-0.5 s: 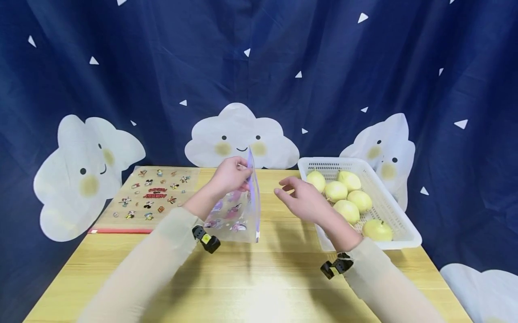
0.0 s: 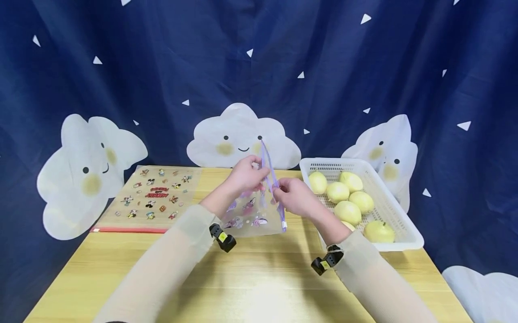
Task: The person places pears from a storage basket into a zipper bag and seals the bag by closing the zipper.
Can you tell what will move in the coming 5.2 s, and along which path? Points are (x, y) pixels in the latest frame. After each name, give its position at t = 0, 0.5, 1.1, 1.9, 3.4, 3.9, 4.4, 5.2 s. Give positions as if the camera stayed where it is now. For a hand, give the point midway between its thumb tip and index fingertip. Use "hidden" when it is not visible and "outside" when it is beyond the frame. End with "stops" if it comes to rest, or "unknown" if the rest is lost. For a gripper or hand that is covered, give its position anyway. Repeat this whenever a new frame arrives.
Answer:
clear cartoon-print bag with purple zipper: (253, 205) (250, 191) (253, 192) (251, 196) stops
yellow pear: (348, 214) (348, 214) (348, 214) (348, 214) (346, 213) (342, 199) (327, 164) (283, 160)
left hand: (265, 167) (244, 167) (236, 165) (249, 163) stops
right hand: (272, 193) (290, 186) (298, 184) (310, 171) (344, 213) (341, 195) (331, 157) (284, 155)

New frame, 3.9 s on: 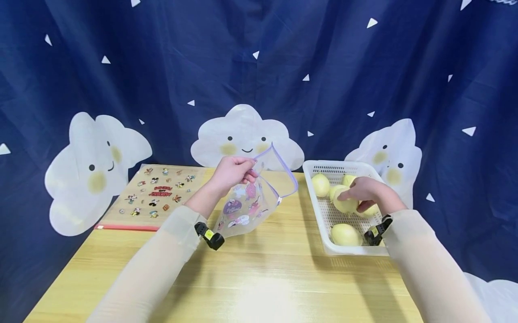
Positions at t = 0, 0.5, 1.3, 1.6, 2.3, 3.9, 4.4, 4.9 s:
yellow pear: (346, 201) (331, 166) (288, 161) (284, 167) (282, 169) (244, 207) stops
left hand: (255, 163) (253, 163) (256, 160) (259, 159) (263, 157) (253, 147) stops
right hand: (344, 198) (334, 160) (289, 156) (283, 162) (283, 166) (356, 194) (360, 205) (359, 209)

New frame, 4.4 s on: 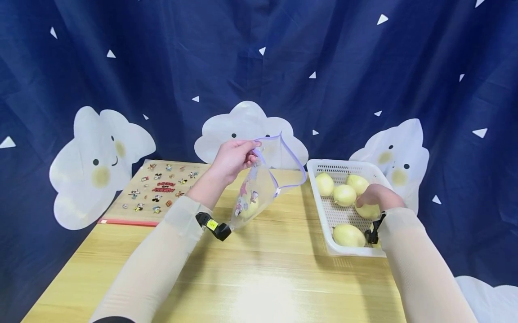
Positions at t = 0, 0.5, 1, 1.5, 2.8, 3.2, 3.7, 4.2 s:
yellow pear: (368, 208) (366, 208) (370, 202) (361, 176) (302, 146) (288, 158) (283, 170) (265, 203)
right hand: (364, 206) (364, 210) (365, 201) (362, 170) (302, 140) (286, 153) (280, 167) (292, 158)

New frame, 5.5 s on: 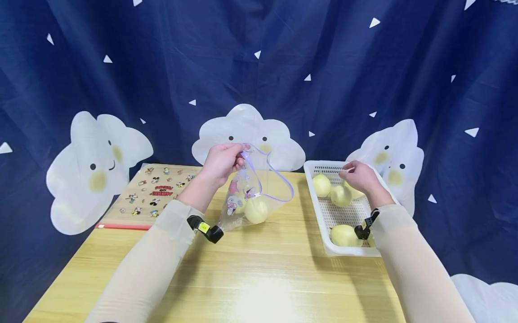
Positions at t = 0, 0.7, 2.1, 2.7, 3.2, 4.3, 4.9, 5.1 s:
yellow pear: (341, 196) (341, 197) (346, 175) (325, 154) (290, 156) (260, 171) (258, 189) (258, 189)
right hand: (342, 171) (337, 193) (346, 168) (328, 150) (293, 152) (271, 165) (314, 156) (329, 159)

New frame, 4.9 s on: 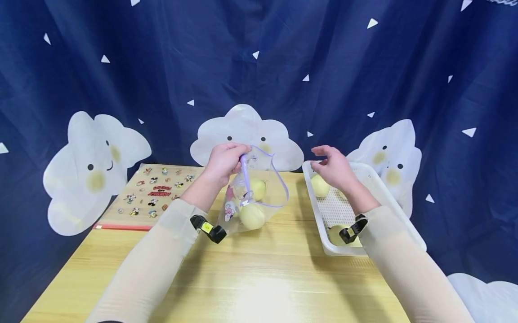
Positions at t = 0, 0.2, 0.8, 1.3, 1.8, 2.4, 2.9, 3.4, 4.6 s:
yellow pear: (349, 191) (349, 191) (348, 189) (346, 187) (349, 181) (352, 172) (333, 160) (311, 159) (259, 188)
right hand: (313, 156) (328, 159) (347, 176) (342, 187) unknown

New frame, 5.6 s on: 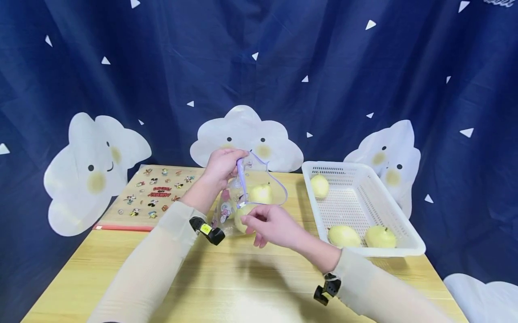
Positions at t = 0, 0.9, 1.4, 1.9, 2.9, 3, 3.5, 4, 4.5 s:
clear cartoon-print bag with purple zipper: (248, 196) (247, 201) (259, 200) (258, 202) (264, 198) (267, 198) (266, 200) (264, 213) (264, 212)
yellow pear: (244, 220) (257, 213) hidden hidden hidden hidden hidden hidden hidden
left hand: (246, 154) (240, 155) (235, 171) (225, 166) (226, 165) (223, 169) (216, 172) (216, 181) (219, 183)
right hand: (241, 224) (263, 192) (294, 177) (294, 182) (305, 177) (310, 177) (318, 178) (319, 185) (316, 190)

